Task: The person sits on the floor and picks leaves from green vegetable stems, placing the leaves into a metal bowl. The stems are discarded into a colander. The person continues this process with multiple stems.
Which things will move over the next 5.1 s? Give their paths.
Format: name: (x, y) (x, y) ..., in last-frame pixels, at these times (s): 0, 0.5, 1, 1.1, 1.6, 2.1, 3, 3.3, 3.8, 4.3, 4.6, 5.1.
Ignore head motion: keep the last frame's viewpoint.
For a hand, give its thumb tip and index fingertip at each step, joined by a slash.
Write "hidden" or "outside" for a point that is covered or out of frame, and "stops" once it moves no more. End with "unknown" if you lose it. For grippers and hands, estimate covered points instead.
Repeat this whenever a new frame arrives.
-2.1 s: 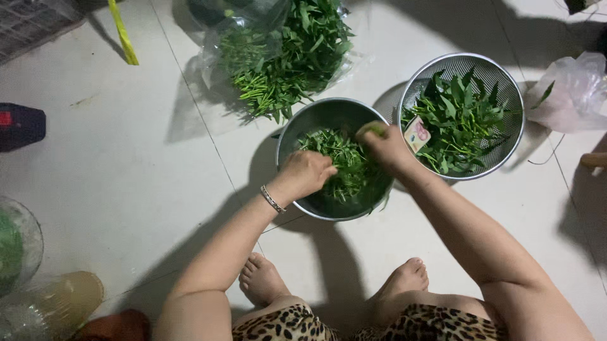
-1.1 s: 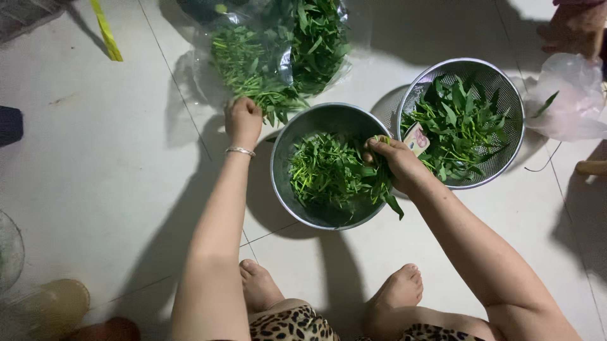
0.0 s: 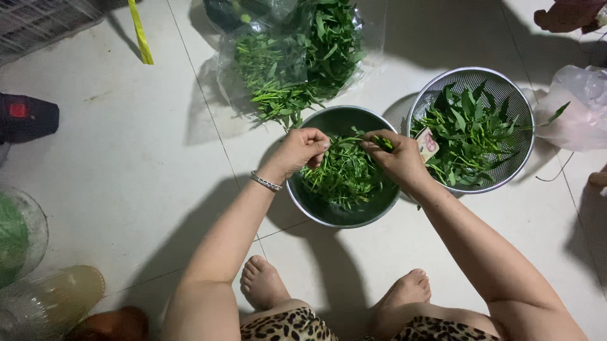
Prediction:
bunch of leafy green tips: (385, 156) (387, 157) (385, 157) (375, 157) (377, 166) (375, 168) (393, 156) (395, 158) (390, 160) (364, 165) (370, 160) (394, 154)
short green sprig: hidden hidden hidden hidden hidden hidden hidden (292, 123) (278, 132) (334, 148) (337, 147) (332, 141)
left hand: (329, 144)/(328, 144) (332, 147)/(332, 147) (325, 144)/(326, 142) (328, 148)/(329, 146) (345, 155)/(342, 152) (338, 149)/(340, 144) (290, 124)/(292, 125) (284, 141)/(289, 131) (276, 123)/(276, 122) (332, 163)/(331, 158) (329, 153)/(330, 140) (316, 148)/(319, 150)
right hand: (360, 149)/(360, 140) (369, 145)/(368, 142) (363, 147)/(366, 140) (354, 151)/(352, 136) (355, 147)/(352, 146) (350, 159)/(355, 164) (380, 131)/(380, 134) (381, 132)/(381, 135) (374, 136)/(373, 139) (342, 158)/(335, 144) (351, 162)/(349, 151) (382, 135)/(380, 130)

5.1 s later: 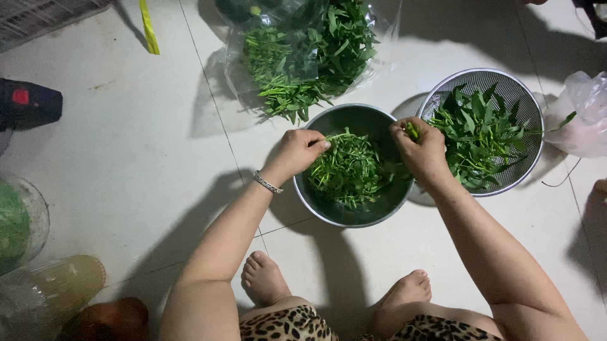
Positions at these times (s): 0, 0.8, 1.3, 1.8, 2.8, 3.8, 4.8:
round metal bowl: (353, 166) (353, 166) (369, 186) (373, 191) (367, 196) (343, 192) (343, 192)
bunch of leafy green tips: (404, 153) (396, 155) (400, 155) (405, 162) (412, 169) (410, 158) (389, 173)
leafy green stem: hidden hidden hidden hidden (286, 77) (355, 110) (346, 151)
left hand: (326, 144)/(328, 146) (342, 179)/(345, 160) (311, 145)/(310, 150) (288, 120)/(294, 117) (274, 84)/(272, 86) (311, 111)/(314, 118) (329, 148)/(330, 152)
right hand: (392, 133)/(390, 129) (380, 138)/(378, 132) (382, 133)/(384, 139) (386, 153)/(390, 141) (404, 150)/(417, 151) (393, 127)/(394, 117) (368, 164)/(365, 158)

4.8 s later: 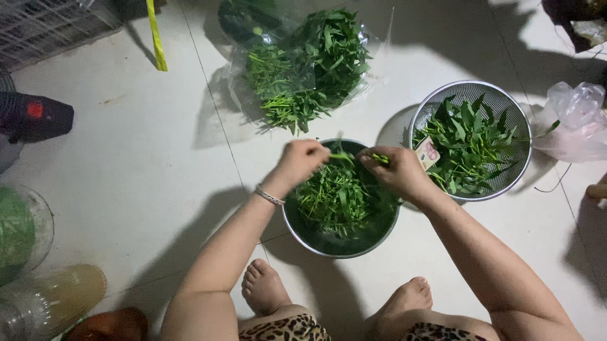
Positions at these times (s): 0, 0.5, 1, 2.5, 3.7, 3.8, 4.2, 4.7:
bunch of leafy green tips: (382, 175) (374, 178) (388, 169) (387, 169) (388, 168) (388, 169) (396, 163) (406, 161)
leafy green stem: (341, 156) (351, 167) hidden hidden hidden hidden hidden hidden
left hand: (326, 153)/(327, 157) (349, 172)/(349, 181) (284, 105)/(286, 89) (333, 144)/(328, 144) (326, 150)/(327, 145) (325, 149)/(327, 144) (325, 147)/(322, 145) (322, 144)/(319, 147)
right hand: (362, 167)/(360, 162) (357, 169)/(360, 166) (376, 142)/(374, 157) (371, 145)/(370, 137) (378, 135)/(385, 146) (376, 135)/(385, 146) (388, 138)/(393, 142) (408, 128)/(410, 134)

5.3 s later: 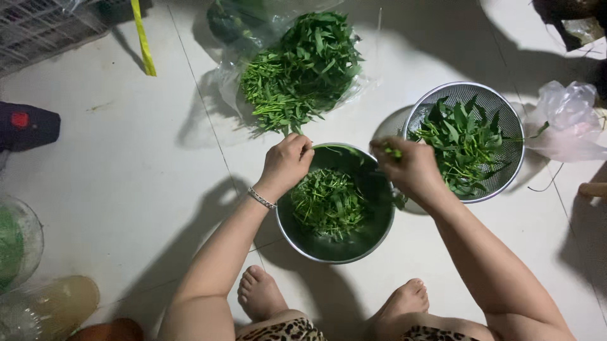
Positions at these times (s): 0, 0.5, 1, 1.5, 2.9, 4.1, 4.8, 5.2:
bunch of leafy green tips: (394, 169) (356, 188) (380, 168) (380, 176) (381, 181) (381, 180) (392, 170) (376, 182)
leafy green stem: (340, 149) (337, 164) hidden hidden hidden hidden hidden hidden
leafy green stem: hidden hidden hidden hidden (288, 109) (296, 100) (326, 116) (340, 135)
left hand: (312, 153)/(308, 151) (337, 179)/(335, 173) (279, 124)/(283, 113) (263, 116)/(264, 111) (268, 120)/(264, 117) (270, 109)/(275, 113) (292, 119)/(291, 121) (314, 133)/(313, 134)
right hand: (371, 156)/(369, 146) (342, 182)/(346, 172) (370, 149)/(369, 146) (365, 153)/(363, 154) (364, 156)/(362, 157) (369, 155)/(366, 158) (376, 138)/(380, 141) (355, 157)/(362, 158)

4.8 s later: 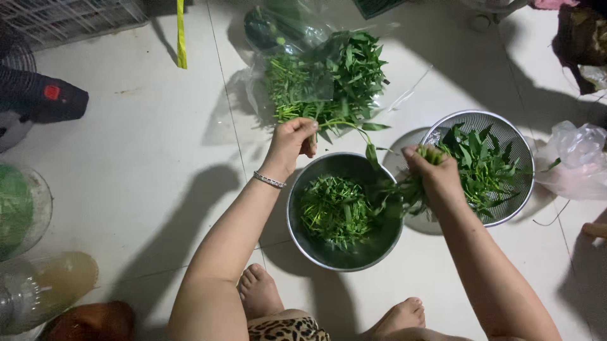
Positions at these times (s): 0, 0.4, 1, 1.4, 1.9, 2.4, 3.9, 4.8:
bunch of leafy green tips: (411, 184) (393, 194) (397, 192) (390, 209) (381, 210) (400, 191) (404, 188) (396, 190)
leafy green stem: (351, 126) (363, 145) (360, 153) (345, 155) (359, 186) hidden hidden hidden
left hand: (318, 125)/(317, 127) (339, 140)/(337, 141) (324, 145)/(332, 138) (324, 156)/(330, 140) (355, 183)/(356, 183) (349, 187)/(348, 188) (309, 106)/(313, 119) (289, 110)/(292, 122)
right hand: (399, 152)/(402, 155) (375, 167)/(382, 170) (392, 167)/(393, 170) (370, 197)/(369, 185) (362, 191)/(362, 181) (407, 156)/(405, 157) (392, 158)/(396, 161) (388, 167)/(389, 167)

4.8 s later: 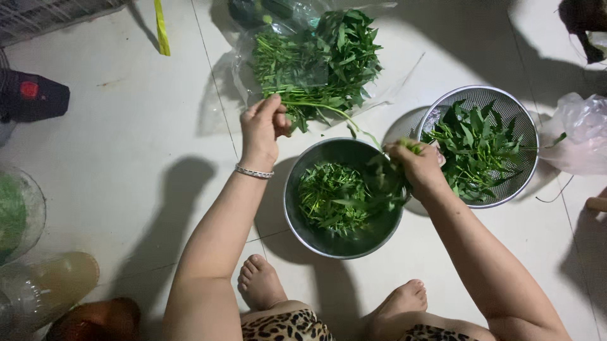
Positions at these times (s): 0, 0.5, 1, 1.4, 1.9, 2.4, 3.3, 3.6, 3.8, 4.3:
bunch of leafy green tips: (395, 175) (403, 179) (377, 185) (407, 168) (407, 173) (399, 173) (423, 167) (409, 174) (400, 176) (408, 171)
leafy green stem: (336, 112) (344, 157) (352, 164) hidden hidden hidden hidden hidden hidden hidden
leafy green stem: hidden hidden hidden hidden hidden (312, 84) (333, 91) (345, 104) (352, 109) (349, 108)
left hand: (279, 95)/(283, 108) (324, 135)/(325, 142) (350, 150)/(348, 164) (349, 181)/(351, 175) (273, 107)/(274, 98) (291, 81)/(291, 81) (260, 82)/(264, 94) (284, 91)/(285, 102) (296, 99)/(296, 111) (292, 98)/(293, 110)
right hand: (386, 151)/(387, 151) (375, 153)/(379, 148) (358, 168)/(355, 165) (401, 134)/(399, 137) (402, 143)/(401, 152) (389, 142)/(389, 153) (418, 125)/(420, 135) (399, 138)/(400, 140) (386, 139)/(387, 146) (406, 140)/(405, 146)

